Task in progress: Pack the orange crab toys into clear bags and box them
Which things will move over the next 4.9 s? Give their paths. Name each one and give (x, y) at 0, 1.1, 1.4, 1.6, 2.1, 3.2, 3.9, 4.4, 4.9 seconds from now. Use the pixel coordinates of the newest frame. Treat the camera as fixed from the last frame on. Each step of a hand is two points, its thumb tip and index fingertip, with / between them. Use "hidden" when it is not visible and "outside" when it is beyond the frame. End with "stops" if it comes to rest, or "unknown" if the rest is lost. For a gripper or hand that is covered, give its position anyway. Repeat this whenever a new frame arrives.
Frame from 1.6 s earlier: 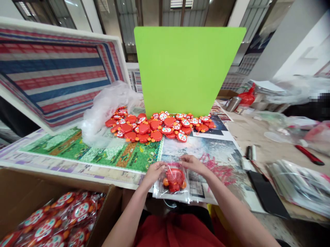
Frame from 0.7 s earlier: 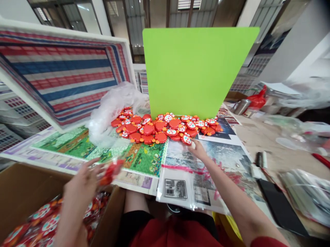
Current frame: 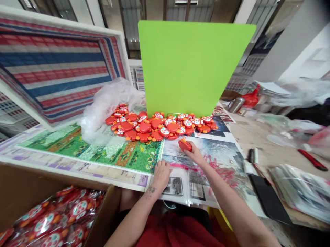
orange crab toy: (185, 145) (185, 161) (177, 163) (175, 177) (175, 181) (176, 185) (174, 183) (172, 181) (176, 180)
left hand: (171, 170)/(169, 167) (172, 173)/(175, 172) (174, 171)/(174, 170) (172, 170)/(173, 170) (172, 169)/(174, 171) (171, 170)/(176, 168) (167, 169)/(164, 169) (163, 166)/(160, 167) (168, 164)/(164, 166)
right hand: (185, 150)/(184, 142) (188, 164)/(184, 154) (176, 159)/(172, 153) (169, 164)/(165, 165) (182, 167)/(179, 161) (178, 162)/(174, 156) (192, 157)/(188, 156) (216, 146)/(218, 142) (189, 166)/(185, 160)

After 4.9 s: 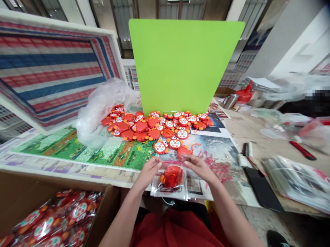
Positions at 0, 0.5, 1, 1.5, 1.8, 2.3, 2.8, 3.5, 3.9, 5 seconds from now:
orange crab toy: (172, 176) (170, 178) (82, 179) hidden hidden hidden hidden hidden hidden hidden
clear plastic bag: (171, 178) (170, 178) (82, 181) hidden hidden hidden hidden hidden hidden hidden
orange crab toy: (184, 153) (184, 153) (182, 156) (183, 158) (185, 152) (177, 152) (173, 165) (172, 180) (171, 179) (170, 177)
clear plastic bag: hidden hidden (171, 180) (171, 180) (171, 180) (172, 180) (171, 180) (172, 186) (171, 179) (170, 176)
left hand: (164, 162)/(161, 164) (155, 163)/(154, 168) (76, 170)/(76, 165) (168, 168)/(169, 166) (171, 168)/(169, 166) (172, 168)/(170, 168) (173, 168)/(172, 169) (171, 170)/(170, 172) (161, 164)/(160, 160) (161, 163)/(162, 165)
right hand: (185, 162)/(181, 157) (183, 163)/(181, 164) (185, 154)/(182, 149) (180, 157)/(184, 148) (183, 150)/(188, 144) (180, 150)/(182, 147) (175, 155)/(175, 159) (178, 167)/(177, 158) (181, 164)/(181, 157) (173, 152)/(175, 155)

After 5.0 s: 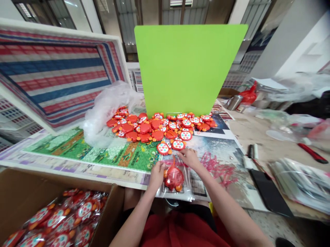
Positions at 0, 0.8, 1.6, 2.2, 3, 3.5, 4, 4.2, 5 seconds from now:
orange crab toy: (163, 148) (163, 148) (163, 148) (163, 148) (163, 148) (163, 148) (163, 148) (162, 150) (187, 163)
left hand: (165, 164)/(166, 165) (168, 160)/(170, 159) (172, 166)/(172, 165) (171, 167)/(171, 165) (167, 166)/(168, 163) (163, 164)/(163, 165) unknown
right hand: (177, 153)/(178, 156) (174, 164)/(170, 166) (169, 164)/(163, 161) (196, 149)/(193, 149) (183, 163)/(180, 162) (186, 163)/(181, 164) (162, 152)/(161, 143) (159, 157)/(159, 147) (190, 165)/(187, 157)

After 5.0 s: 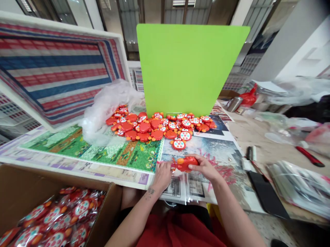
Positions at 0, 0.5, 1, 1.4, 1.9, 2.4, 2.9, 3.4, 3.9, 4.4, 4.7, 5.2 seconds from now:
orange crab toy: (186, 163) (175, 175) (175, 172) (173, 184) (172, 182) (173, 182) (171, 181) (169, 180) (170, 178) (170, 178) (139, 174) hidden
clear plastic bag: (174, 184) (174, 187) (173, 185) (172, 182) (172, 181) (172, 181) (172, 181) (169, 180) (170, 179) (170, 179) (138, 175) hidden
left hand: (171, 170)/(173, 165) (172, 170)/(172, 171) (173, 169)/(173, 170) (169, 167)/(168, 162) (168, 166)/(170, 165) (167, 167)/(171, 166) (166, 169)/(164, 170) (162, 166)/(160, 168) (164, 164)/(163, 164) (157, 162)/(157, 167) (129, 165)/(130, 162) (143, 169)/(147, 167)
right hand: (189, 166)/(185, 157) (170, 159)/(166, 161) (182, 166)/(178, 161) (181, 162)/(177, 157) (173, 162)/(168, 155) (177, 156)/(173, 151) (205, 153)/(199, 148) (193, 152)/(193, 149) (180, 165)/(178, 163) (183, 165)/(179, 166) (179, 158)/(173, 157) (175, 152)/(176, 145)

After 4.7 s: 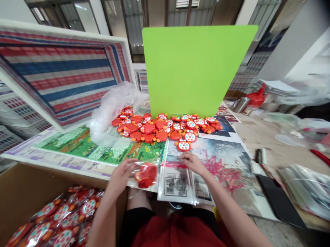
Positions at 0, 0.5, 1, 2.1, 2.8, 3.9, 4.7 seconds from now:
orange crab toy: (184, 145) (181, 148) (192, 153) (183, 159) (180, 171) (179, 180) (179, 181)
left hand: (135, 165)/(136, 163) (148, 169)/(153, 168) (176, 170)/(174, 167) (179, 171)/(181, 169) (178, 169)/(178, 170) (174, 164)/(172, 166) (173, 167)/(175, 167)
right hand: (184, 160)/(178, 159) (180, 154)/(180, 146) (191, 157)/(192, 151) (184, 159)/(182, 152) (188, 166)/(184, 160) (190, 160)/(187, 153) (196, 155)/(193, 154)

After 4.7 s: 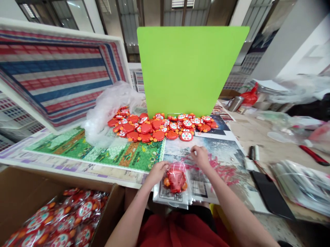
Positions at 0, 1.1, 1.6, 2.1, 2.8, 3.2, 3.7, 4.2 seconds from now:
orange crab toy: (175, 180) (175, 177) (171, 175) outside hidden hidden hidden hidden
clear plastic bag: (175, 180) (174, 179) (171, 177) outside hidden hidden hidden hidden
orange crab toy: (186, 136) (186, 136) (186, 136) (185, 136) (189, 150) (187, 162) (178, 162) (176, 172)
left hand: (169, 166)/(172, 166) (164, 163)/(164, 165) (161, 160)/(158, 158) (83, 172)/(76, 158) (172, 172)/(172, 170) (173, 171)/(171, 168) (174, 174)/(176, 173) (171, 169)/(172, 170)
right hand: (193, 154)/(190, 152) (187, 163)/(184, 165) (193, 163)/(186, 164) (182, 140)/(184, 131) (190, 156)/(187, 146) (191, 165)/(187, 155) (180, 160)/(178, 153) (179, 160)/(177, 163)

